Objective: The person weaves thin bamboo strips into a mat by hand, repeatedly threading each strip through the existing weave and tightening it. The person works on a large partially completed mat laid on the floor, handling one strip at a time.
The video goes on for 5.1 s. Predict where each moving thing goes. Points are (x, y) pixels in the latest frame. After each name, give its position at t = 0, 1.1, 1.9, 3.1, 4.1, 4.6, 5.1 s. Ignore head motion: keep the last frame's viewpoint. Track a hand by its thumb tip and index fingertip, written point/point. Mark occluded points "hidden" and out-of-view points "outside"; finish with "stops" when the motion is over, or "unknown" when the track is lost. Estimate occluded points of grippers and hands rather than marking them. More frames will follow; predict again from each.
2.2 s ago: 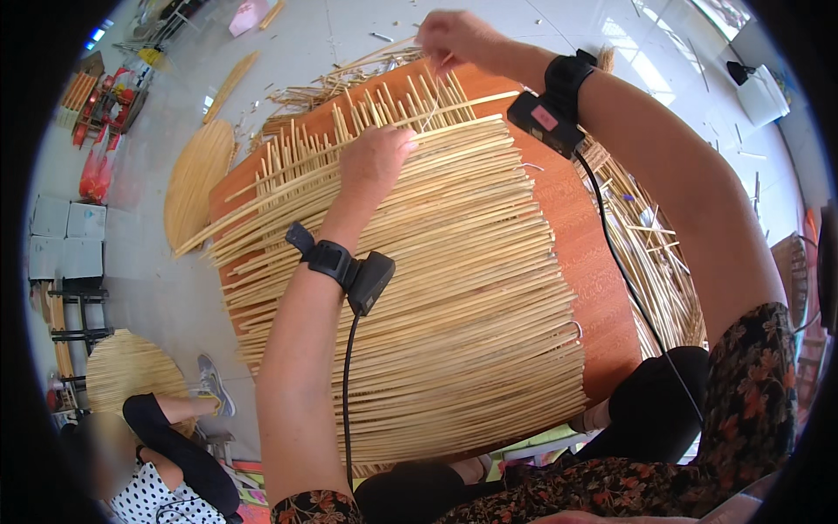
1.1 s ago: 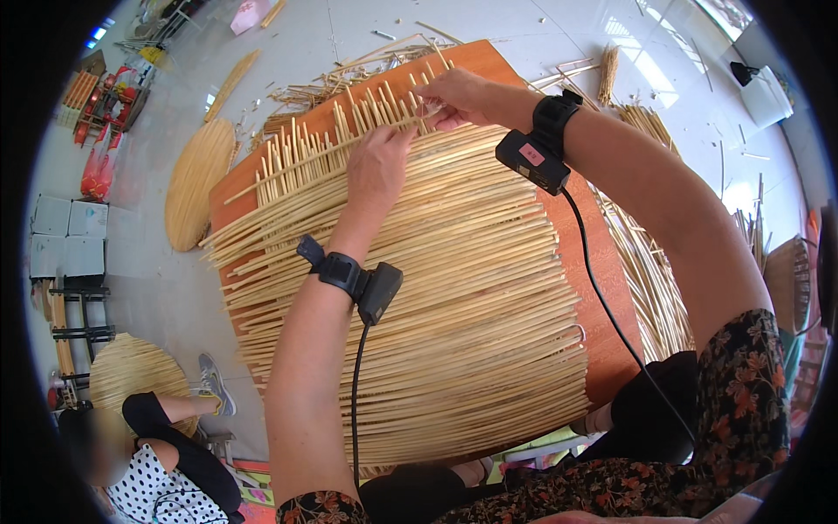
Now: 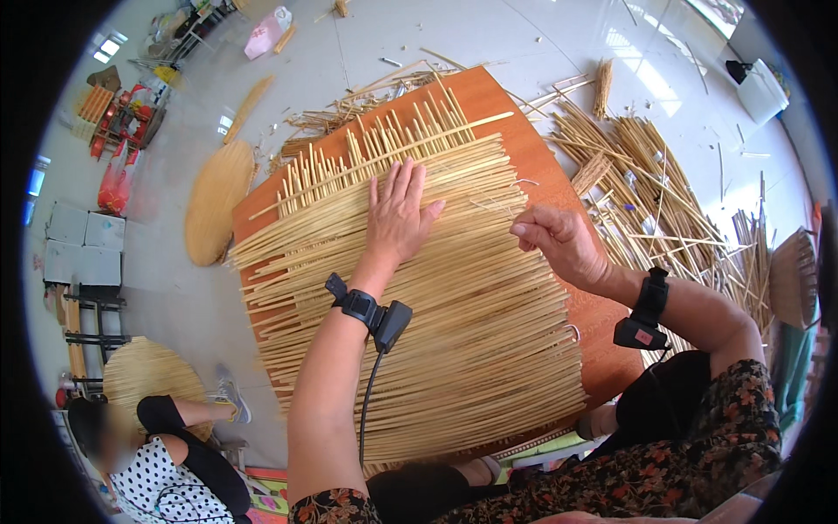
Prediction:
long bamboo strip: (377, 159) hidden (696, 469) (620, 454) (527, 474) (623, 482) (708, 416)
left hand: (441, 204)/(415, 165) (369, 45)/(368, 12) (650, 450)/(670, 434) (580, 472)/(579, 474) (575, 482)/(579, 456) (585, 483)/(589, 461) (690, 423)/(679, 421)
right hand: (514, 233)/(514, 234) (608, 215)/(598, 186) (697, 440)/(672, 426) (672, 384)/(657, 368) (661, 374)/(652, 372) (632, 407)/(627, 402) (662, 363)/(663, 359)

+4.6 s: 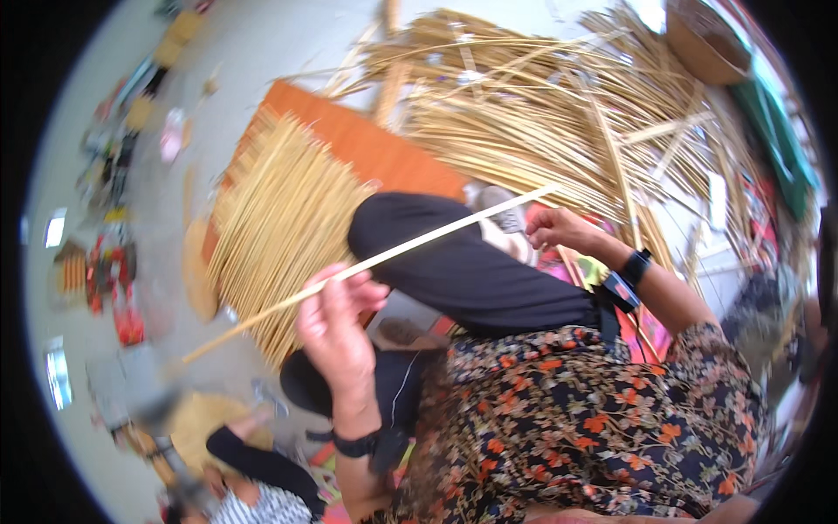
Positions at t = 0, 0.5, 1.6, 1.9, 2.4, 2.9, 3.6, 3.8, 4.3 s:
long bamboo strip: (360, 267) (449, 178) (461, 155) (460, 156) (451, 157) (472, 162) (448, 161) stops
pair of thin bamboo strips: hidden hidden hidden (518, 169) (523, 134) (513, 116) (528, 154) stops
left hand: (332, 280)/(342, 264) (491, 192)/(493, 201) (502, 176)/(506, 195) (500, 177)/(503, 196) (492, 175)/(495, 195) (485, 173)/(486, 190) (485, 170)/(484, 182) stops
right hand: (534, 236)/(530, 234) (577, 186)/(579, 182) (541, 194)/(542, 193) (541, 194)/(542, 193) (545, 169)/(547, 180) (542, 173)/(540, 188) (541, 187)/(543, 186) (538, 187)/(537, 185) (552, 185)/(556, 183)

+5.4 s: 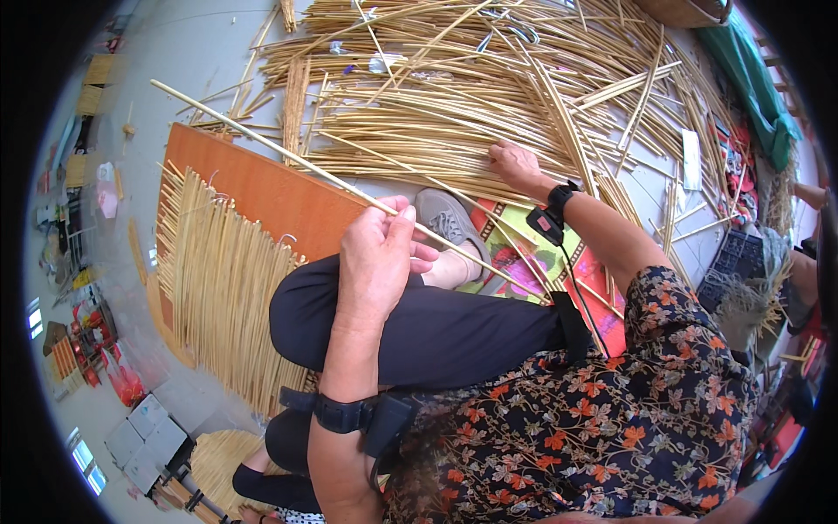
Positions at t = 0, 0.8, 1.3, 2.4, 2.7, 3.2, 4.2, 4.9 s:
long bamboo strip: (367, 198) (363, 190) (354, 198) (278, 198) (275, 195) (277, 185) hidden hidden
long bamboo strip: hidden (368, 149) (344, 182) (263, 187) (252, 190) (252, 175) hidden hidden
left hand: (407, 208)/(408, 206) (403, 201)/(415, 190) (386, 202)/(404, 207) (304, 209)/(324, 205) (299, 210)/(326, 216) (312, 216)/(330, 206) (282, 265)/(297, 260) (290, 355)/(304, 364)
right hand: (492, 165)/(493, 160) (457, 230)/(452, 253) (456, 241)/(452, 268) (506, 208)/(495, 200) (507, 197)/(501, 194) (507, 186)/(504, 190) (548, 197)/(551, 191) (510, 217)/(508, 211)

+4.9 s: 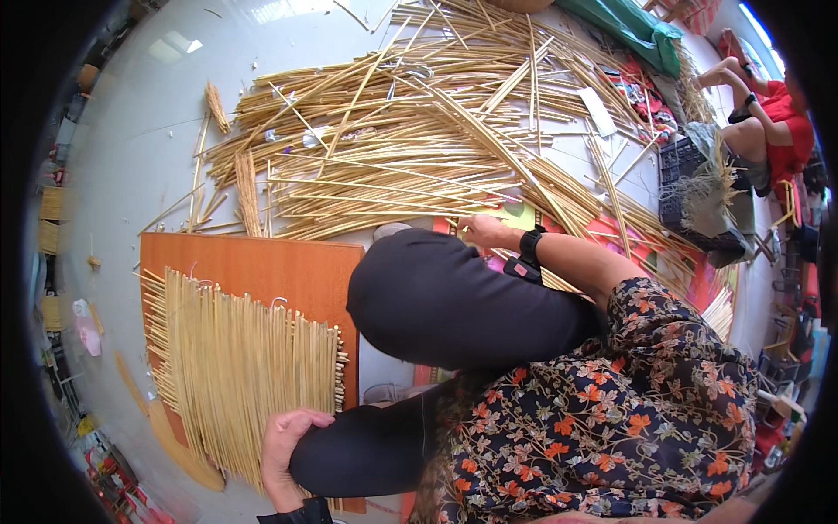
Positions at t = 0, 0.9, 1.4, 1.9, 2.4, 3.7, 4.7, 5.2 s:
bunch of bamboo strips: (491, 141) (491, 141) (491, 141) (491, 141) (491, 141) (491, 167) (486, 152) (473, 167)
left hand: (307, 419)/(325, 427) (306, 435)/(320, 447) (300, 428)/(313, 443) (290, 366)/(295, 369) (280, 392)/(288, 386) (271, 391)/(280, 406) (268, 385)/(280, 402) (272, 376)/(283, 394)
right hand: (464, 236)/(460, 232) (435, 159)/(435, 154) (447, 193)/(443, 184) (542, 273)/(541, 271) (592, 244)/(599, 239) (545, 227)/(542, 225) (532, 218)/(528, 216) (531, 238)/(533, 226)

